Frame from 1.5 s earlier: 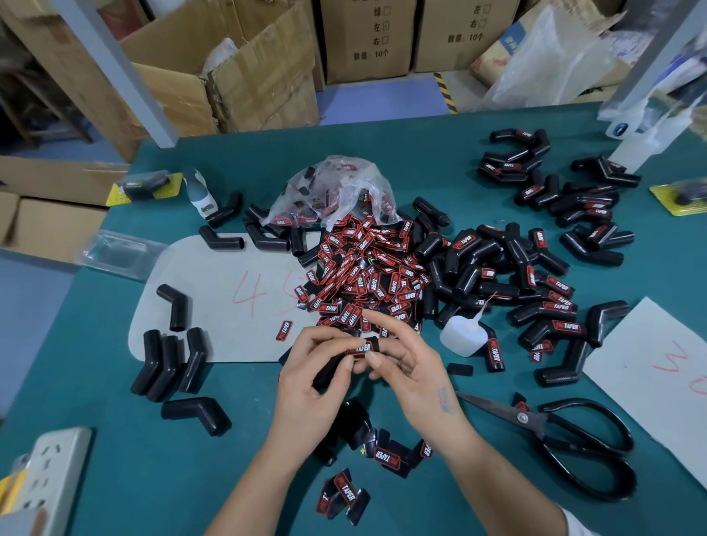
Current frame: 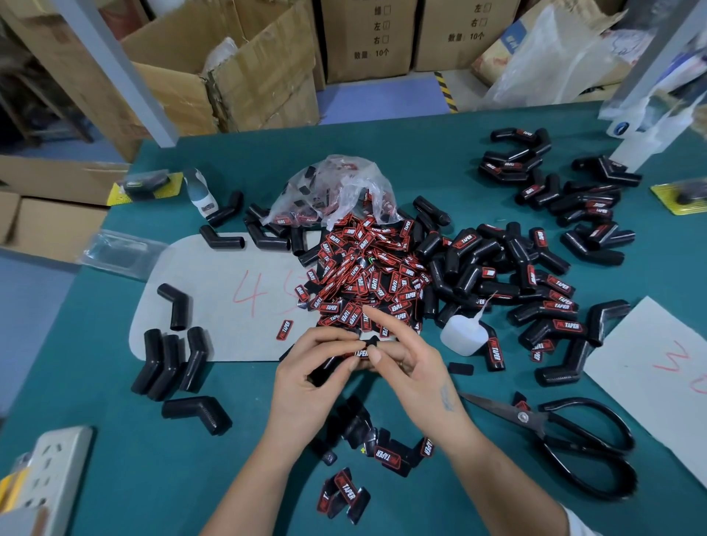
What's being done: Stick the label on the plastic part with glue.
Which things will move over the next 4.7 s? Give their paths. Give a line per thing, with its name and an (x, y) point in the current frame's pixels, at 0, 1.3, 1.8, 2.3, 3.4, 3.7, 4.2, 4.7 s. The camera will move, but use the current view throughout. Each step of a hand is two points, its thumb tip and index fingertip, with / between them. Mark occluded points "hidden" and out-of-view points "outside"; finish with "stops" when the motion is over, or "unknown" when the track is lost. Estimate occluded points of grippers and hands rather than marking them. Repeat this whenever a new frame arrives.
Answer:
left hand: (354, 357)/(364, 345) (344, 349)/(346, 326) (354, 359)/(356, 330) (352, 362)/(357, 333) (346, 347)/(355, 344) (350, 352)/(356, 349) (347, 358)/(353, 356) (346, 364)/(353, 360)
right hand: (368, 346)/(366, 305) (370, 353)/(367, 307) (365, 355)/(368, 308) (371, 352)/(370, 308) (366, 359)/(366, 317) (371, 360)/(362, 319) (371, 364)/(361, 322) (373, 369)/(355, 327)

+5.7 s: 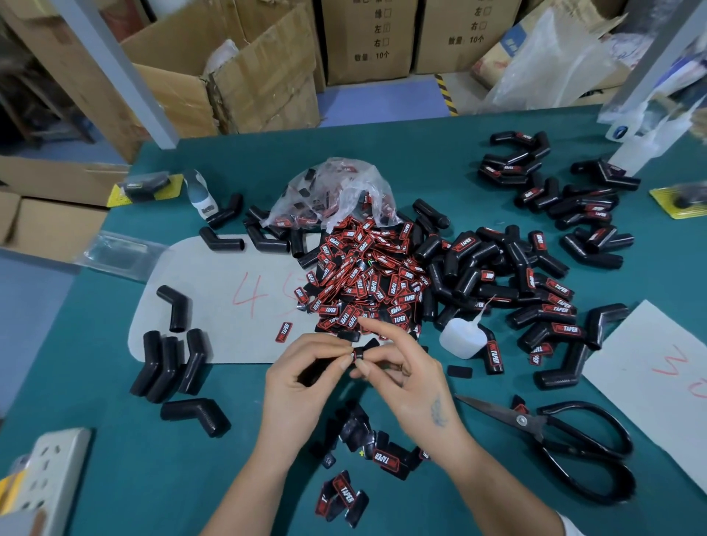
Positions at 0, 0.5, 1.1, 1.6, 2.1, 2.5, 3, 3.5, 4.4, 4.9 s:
black angled plastic part with red label: (340, 360) (340, 360) (340, 359) (336, 349) (336, 355) (336, 355) (334, 358) (340, 340) (512, 271) (512, 271)
black angled plastic part: (196, 360) (196, 360) (196, 360) (196, 360) (196, 360) (196, 360) (196, 360) (196, 360) (191, 352) (316, 352)
left hand: (345, 359)/(350, 355) (346, 357)/(351, 353) (343, 353)/(356, 346) (342, 358)/(334, 321) (345, 357)/(337, 326) (350, 358)/(348, 337) (341, 360)/(348, 350) (342, 352)/(322, 307) (203, 352)/(189, 341) (312, 344)/(325, 322)
right hand: (362, 360)/(362, 320) (363, 362)/(363, 317) (366, 355)/(368, 315) (367, 352)/(375, 313) (363, 354)/(363, 339) (364, 351)/(362, 347) (357, 358)/(359, 348) (369, 342)/(366, 331) (362, 356)/(349, 350) (357, 356)/(356, 317)

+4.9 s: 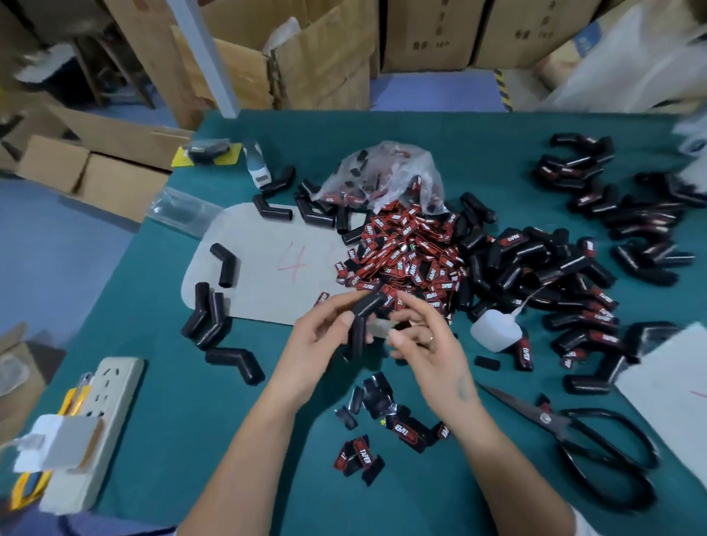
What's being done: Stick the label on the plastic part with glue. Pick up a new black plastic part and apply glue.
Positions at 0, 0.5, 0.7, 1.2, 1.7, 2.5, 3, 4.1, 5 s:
black angled plastic part: (362, 316) (398, 334) (398, 333) (390, 331) (369, 317) (383, 322) (357, 308) (367, 303) (368, 302)
white glue bottle with thin nozzle: (496, 330) (496, 330) (496, 330) (496, 330) (496, 330) (486, 306) (497, 324) stops
left hand: (351, 314)/(367, 295) (405, 369)/(408, 312) (394, 345)/(395, 314) (379, 324)/(388, 310) (360, 311)/(355, 276) (395, 334)/(382, 286) (356, 312)/(361, 275) (356, 312)/(364, 290) (358, 315)/(365, 295)
right hand: (393, 331)/(396, 295) (400, 327)/(411, 317) (412, 316)/(425, 338) (406, 325)/(423, 353) (432, 334)/(425, 341) (477, 315)/(483, 283) (496, 311)/(496, 301) (484, 318)/(484, 308) (488, 321)/(492, 309)

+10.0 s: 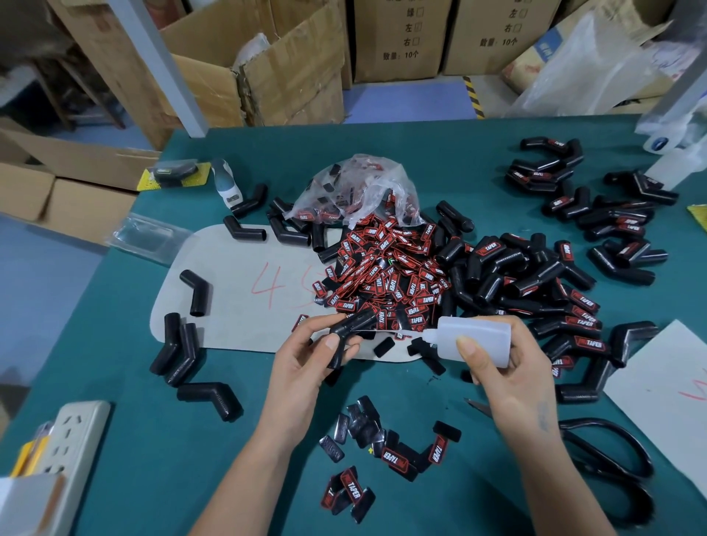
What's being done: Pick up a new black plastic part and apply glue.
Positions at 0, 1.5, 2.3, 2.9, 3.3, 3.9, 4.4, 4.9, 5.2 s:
white glue bottle with thin nozzle: (473, 341) (480, 339) (486, 338) (488, 336) (481, 340) (487, 336) (486, 337) (479, 339) (488, 336)
right hand: (465, 341)/(466, 328) (467, 337)/(477, 327) (475, 335)/(483, 327) (477, 335)/(484, 326) (468, 338)/(476, 330) (478, 334)/(482, 326) (474, 336)/(481, 329) (468, 339)/(475, 331) (481, 335)/(482, 326)

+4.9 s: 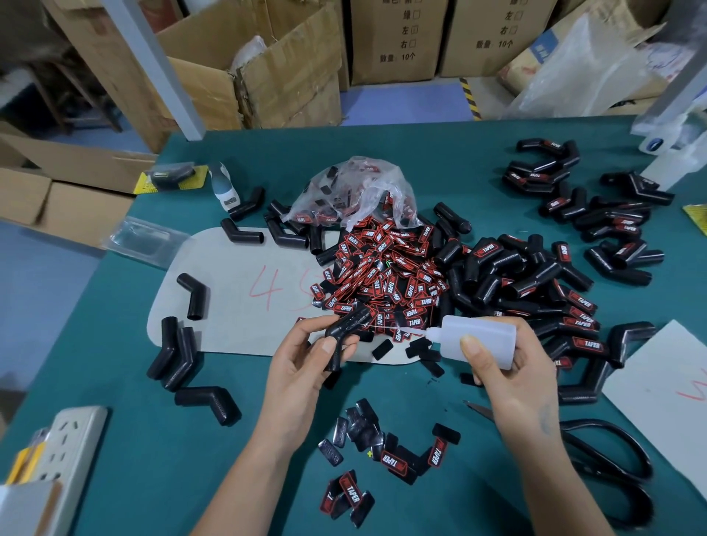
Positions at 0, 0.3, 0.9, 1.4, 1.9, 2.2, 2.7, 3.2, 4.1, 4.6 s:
white glue bottle with thin nozzle: (477, 341) (486, 338) (487, 338) (487, 338) (481, 339) (479, 340) (479, 341) (477, 342) (464, 335) (470, 344)
right hand: (466, 341)/(473, 333) (479, 337)/(480, 328) (479, 337)/(482, 326) (478, 337)/(483, 328) (469, 340)/(476, 331) (467, 341)/(475, 332) (466, 341)/(474, 332) (463, 342)/(472, 333) (450, 338)/(462, 312) (461, 344)/(482, 332)

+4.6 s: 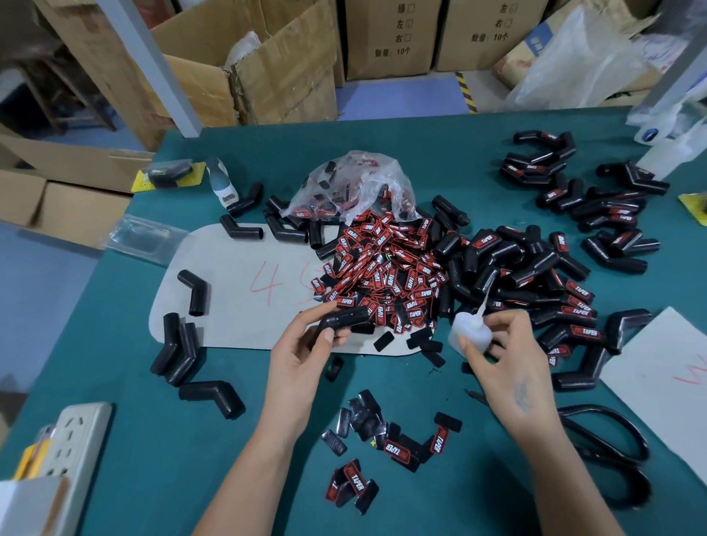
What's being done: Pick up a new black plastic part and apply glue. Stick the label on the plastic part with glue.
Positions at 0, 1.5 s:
right hand: (461, 334)/(482, 322) (377, 350)/(379, 342)

